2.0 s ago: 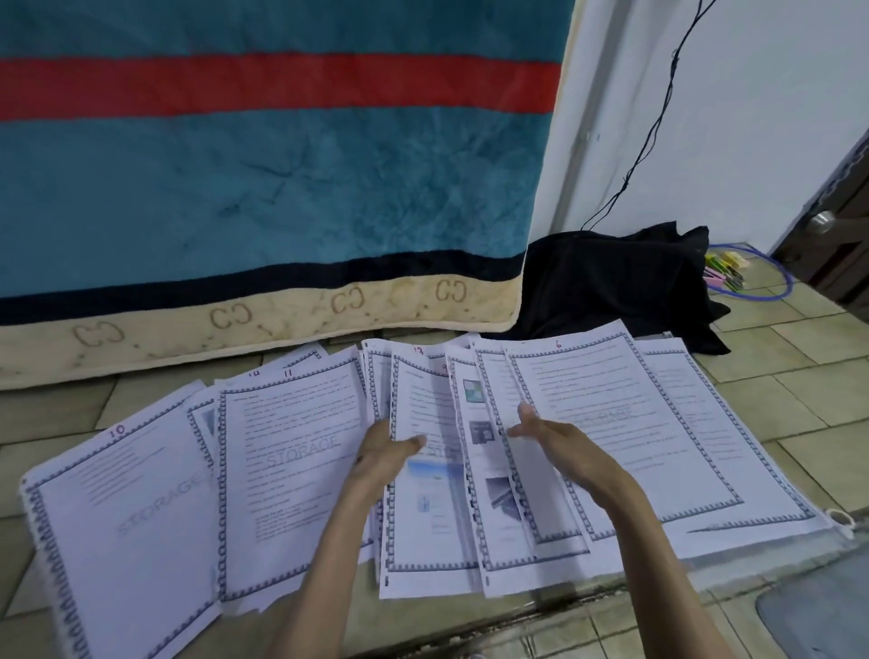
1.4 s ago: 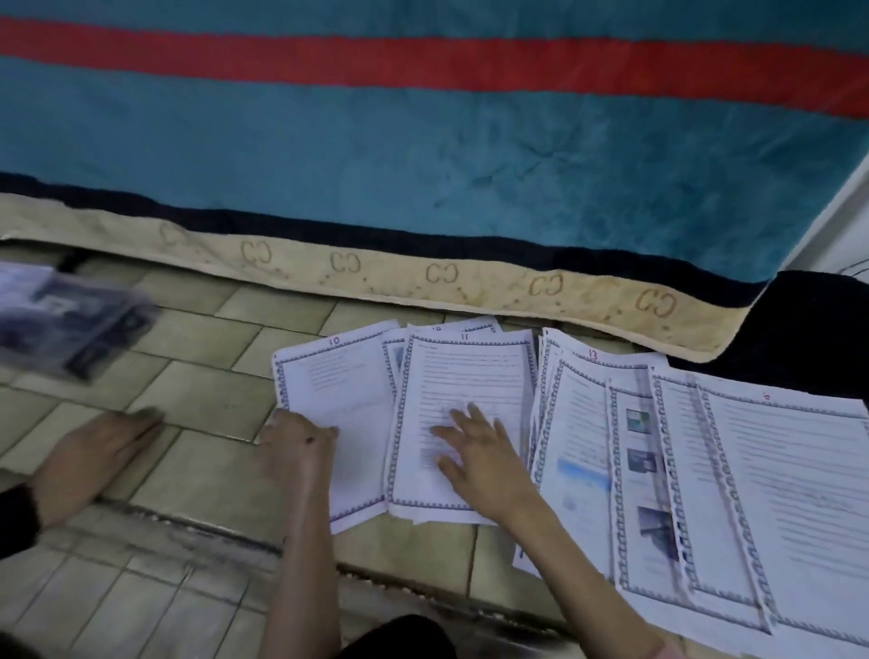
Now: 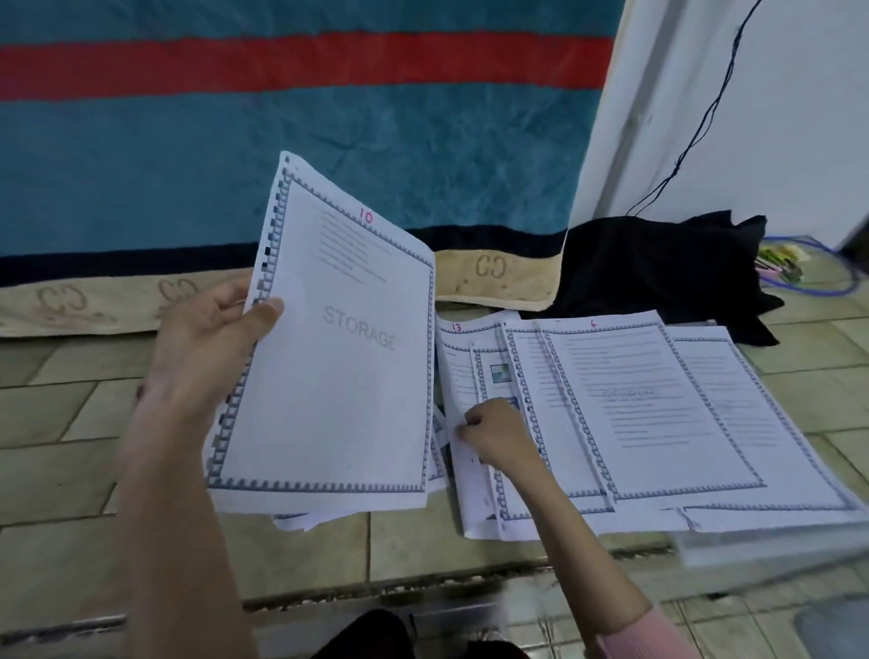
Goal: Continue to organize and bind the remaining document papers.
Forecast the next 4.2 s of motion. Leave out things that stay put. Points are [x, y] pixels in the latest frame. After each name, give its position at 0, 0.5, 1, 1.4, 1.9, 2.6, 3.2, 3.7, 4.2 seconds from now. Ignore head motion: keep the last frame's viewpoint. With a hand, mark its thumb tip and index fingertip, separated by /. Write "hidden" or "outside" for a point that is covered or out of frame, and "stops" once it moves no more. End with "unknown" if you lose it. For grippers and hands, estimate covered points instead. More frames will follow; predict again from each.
paper set topped by page 6: [645, 408] [645, 408] [645, 408] [645, 408] [587, 421] [476, 418] [515, 419] [513, 448] [484, 434]
printed page 10: [339, 340] [354, 369] [384, 434] [421, 440] hidden hidden hidden hidden hidden
printed page with blue picture: [472, 455] [493, 408] [534, 407] [468, 418] [459, 432] hidden hidden hidden hidden
left hand: [280, 293]/[291, 282] [318, 307]/[329, 290] [332, 406]/[336, 391] [414, 388]/[412, 393] [462, 388]/[424, 388] [437, 404]/[428, 382] [392, 415]/[352, 383] [388, 402]/[382, 406] [390, 405]/[387, 392]
right hand: [469, 435]/[487, 433] [494, 408]/[527, 419] [543, 394]/[538, 382] [519, 361]/[524, 391] [637, 403]/[666, 391] [532, 385]/[541, 372] [560, 398]/[560, 388] [544, 414]/[548, 400] [521, 396]/[537, 380]

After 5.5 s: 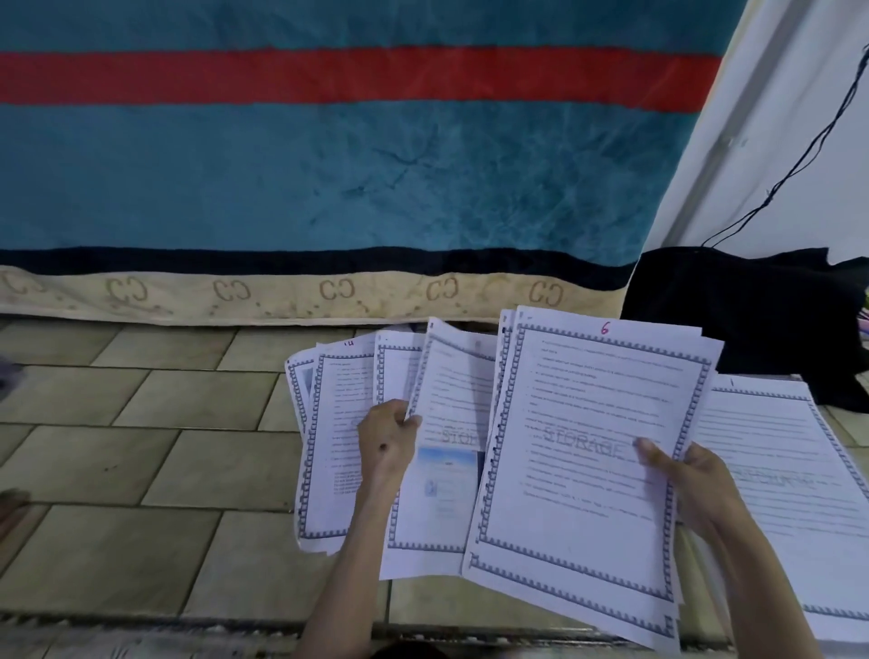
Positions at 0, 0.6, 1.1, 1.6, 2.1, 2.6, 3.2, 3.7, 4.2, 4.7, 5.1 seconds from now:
paper set topped by page 6: [591, 462] [574, 463] [472, 432] [456, 272] [443, 372] [445, 372] [446, 368] [446, 367] [470, 428] [502, 475] [498, 470]
printed page 10: [394, 360] [419, 439] hidden hidden hidden hidden hidden hidden hidden hidden hidden
left hand: [413, 411]/[398, 397] [401, 389]/[372, 381] [434, 393]/[425, 377] [397, 337]/[366, 334] [404, 390]/[371, 353] [404, 394]/[387, 379] [407, 395]/[385, 384] [416, 399]/[393, 386] [390, 337]/[353, 308] [538, 330]/[518, 350] [541, 338]/[527, 361]
right hand: [639, 442]/[634, 434] [624, 454]/[610, 419] [521, 399]/[521, 383] [531, 320]/[530, 296] [490, 412]/[501, 377] [483, 408]/[500, 374] [483, 404]/[493, 384] [491, 397]/[501, 382] [498, 417]/[520, 420] [527, 472]/[532, 450] [596, 444]/[626, 455]

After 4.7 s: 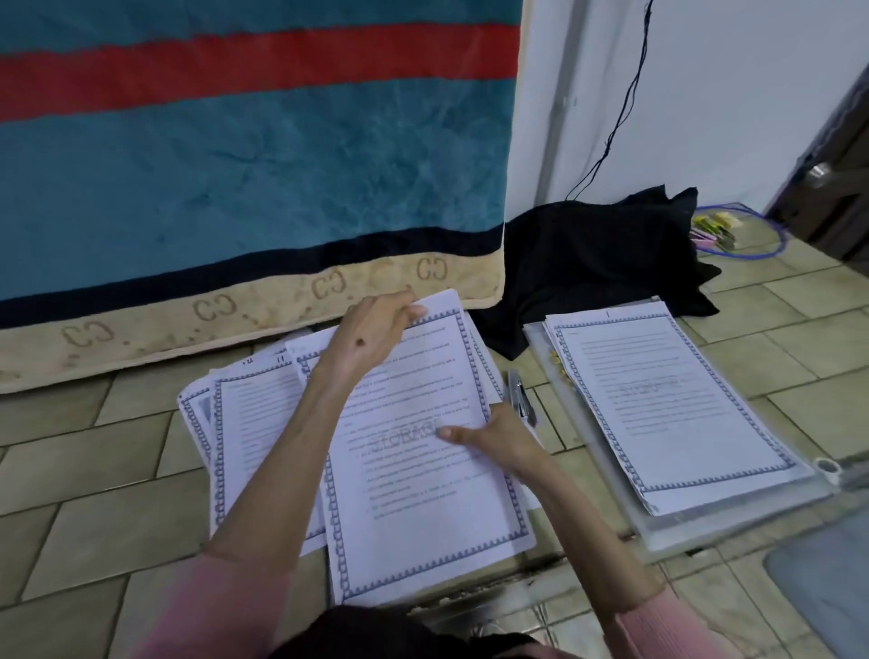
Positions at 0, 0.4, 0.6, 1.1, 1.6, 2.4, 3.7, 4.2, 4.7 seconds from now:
paper set topped by page 6: [414, 448] [410, 444] [409, 444] [411, 451] [418, 453] [412, 458] [669, 375] [658, 402] [645, 397]
small metal and lilac stapler: [521, 401] [517, 385] [531, 359] [508, 303] [484, 290] [488, 286] [516, 389] stops
left hand: [419, 303]/[405, 327] [424, 311]/[417, 335] [424, 312]/[417, 335] [422, 304]/[406, 326] [435, 311]/[417, 336] [413, 312]/[391, 337] [620, 397]/[587, 342] [617, 407]/[599, 373] [339, 416]/[314, 396]
right hand: [438, 439]/[442, 418] [502, 397]/[530, 400] [525, 347]/[519, 370] [520, 295]/[504, 300] [511, 266]/[489, 285] [501, 261]/[487, 277] [721, 338]/[703, 323] [664, 362]/[661, 352] [501, 399]/[485, 378]

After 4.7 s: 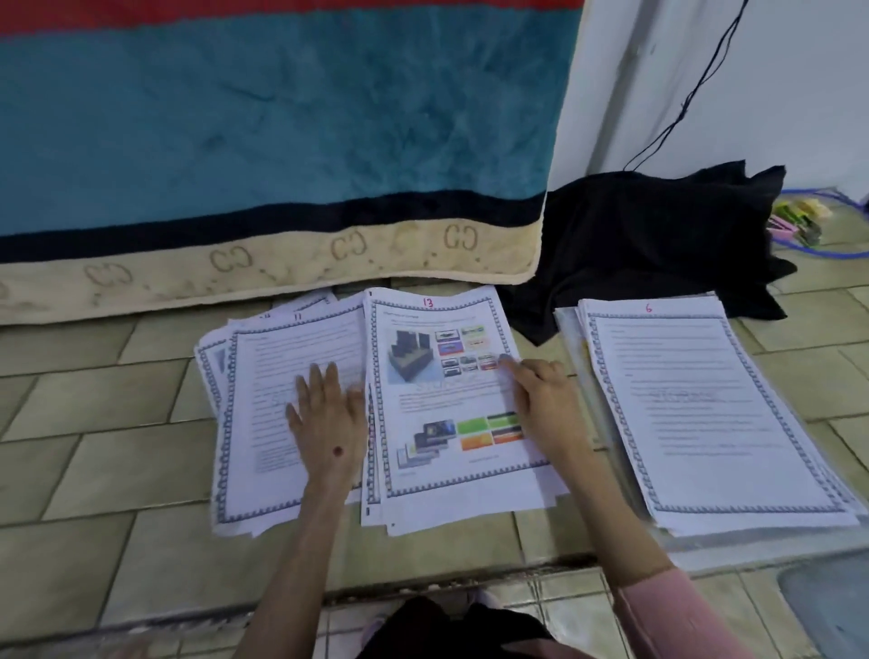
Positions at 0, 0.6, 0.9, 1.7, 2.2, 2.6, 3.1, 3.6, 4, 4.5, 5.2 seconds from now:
paper set topped by page 11: [288, 414] [288, 414] [288, 414] [288, 414] [288, 414] [257, 415] [173, 415] [425, 400] [443, 412] [437, 397] [400, 379]
printed page 12 with blue table: hidden hidden hidden [405, 419] [409, 409] [365, 394] [365, 394] [308, 443] [353, 348] [219, 371] [225, 382]
illustrated page 13: [451, 405] [451, 405] [451, 405] [493, 403] [461, 428] stops
left hand: [349, 386]/[327, 361] [344, 403]/[324, 378] [376, 378]/[379, 364] [353, 390]/[346, 387] [287, 382]/[266, 365] [221, 385]/[224, 382] [118, 398]/[123, 396] [320, 362]/[339, 371] [360, 361]/[359, 364] [172, 324]/[183, 321] [208, 323]/[225, 314]
right hand: [521, 388]/[507, 363] [426, 415]/[435, 371] [429, 414]/[440, 370] [468, 393]/[483, 358] [395, 422]/[413, 374] [291, 449]/[303, 394] [277, 351]/[289, 417] [457, 375]/[478, 366] [485, 393]/[487, 390] [469, 388]/[477, 380] [437, 370]/[437, 365]

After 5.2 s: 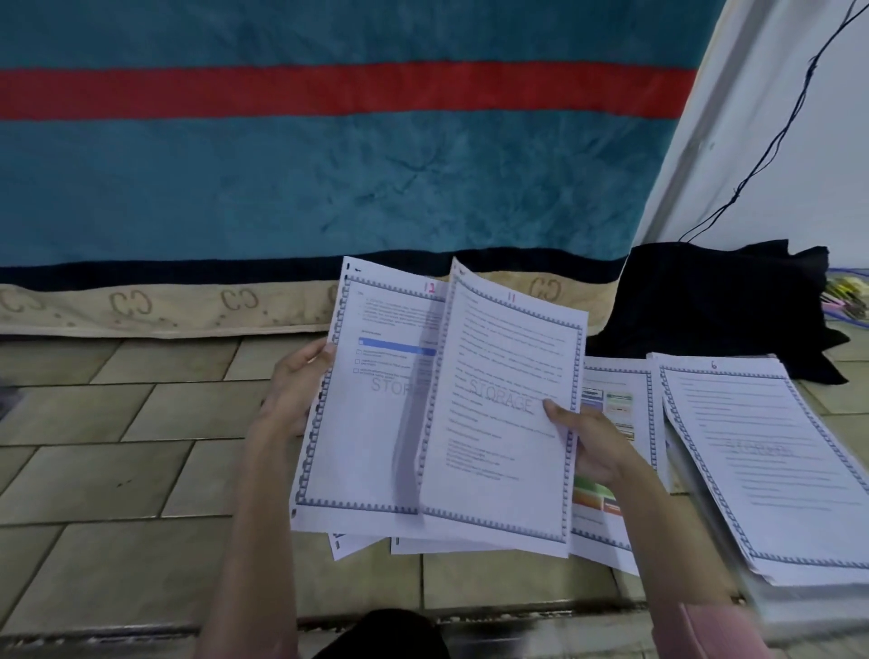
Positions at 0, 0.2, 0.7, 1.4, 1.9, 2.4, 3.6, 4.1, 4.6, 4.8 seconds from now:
paper set topped by page 11: [502, 408] [457, 415] [626, 465] [579, 426] [467, 444] [470, 446] [487, 430] [485, 454] [479, 320] [471, 337]
illustrated page 13: [618, 421] [618, 421] [535, 410] hidden hidden hidden hidden hidden hidden hidden
illustrated page 14: [328, 390] [328, 390] [328, 390] [328, 390] [339, 428] [244, 465] [389, 477] hidden hidden hidden
left hand: [339, 345]/[351, 339] [367, 345]/[382, 342] [508, 402]/[489, 389] [421, 385]/[417, 376] [336, 413]/[330, 418] [197, 433]/[203, 430] [410, 385]/[422, 393] [447, 410]/[439, 399] [439, 334]/[421, 321] [432, 376]/[409, 361]
right hand: [537, 402]/[524, 400] [510, 412]/[497, 403] [661, 455]/[664, 457] [615, 405]/[615, 398] [500, 428]/[501, 413] [500, 425]/[500, 411] [527, 399]/[521, 390] [525, 414]/[527, 405] [527, 338]/[535, 312] [513, 388]/[517, 356]

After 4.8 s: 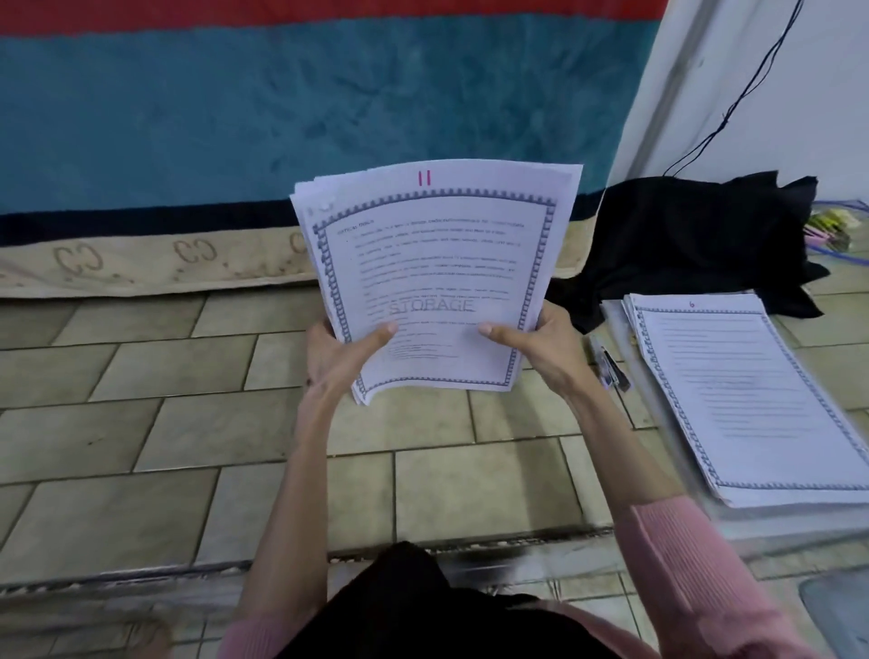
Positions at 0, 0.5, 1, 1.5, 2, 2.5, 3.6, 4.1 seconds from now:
paper set topped by page 11: [434, 279] [440, 287] [432, 289] [440, 381] [487, 386] [474, 402] [499, 442] [504, 434]
small metal and lilac stapler: [607, 368] [607, 368] [607, 368] [607, 368] [607, 368] [599, 348] [601, 282] [623, 269]
left hand: [396, 321]/[373, 307] [399, 332]/[382, 326] [413, 354]/[393, 345] [402, 238]/[389, 210] [473, 251]/[468, 268] [498, 267]/[492, 282] [544, 301]/[542, 314] [510, 307]/[472, 234]
right hand: [479, 329]/[485, 297] [474, 338]/[486, 307] [462, 350]/[473, 327] [473, 402]/[484, 394] [540, 419]/[557, 409] [600, 357]/[622, 351] [617, 278]/[591, 284] [637, 270]/[601, 270]

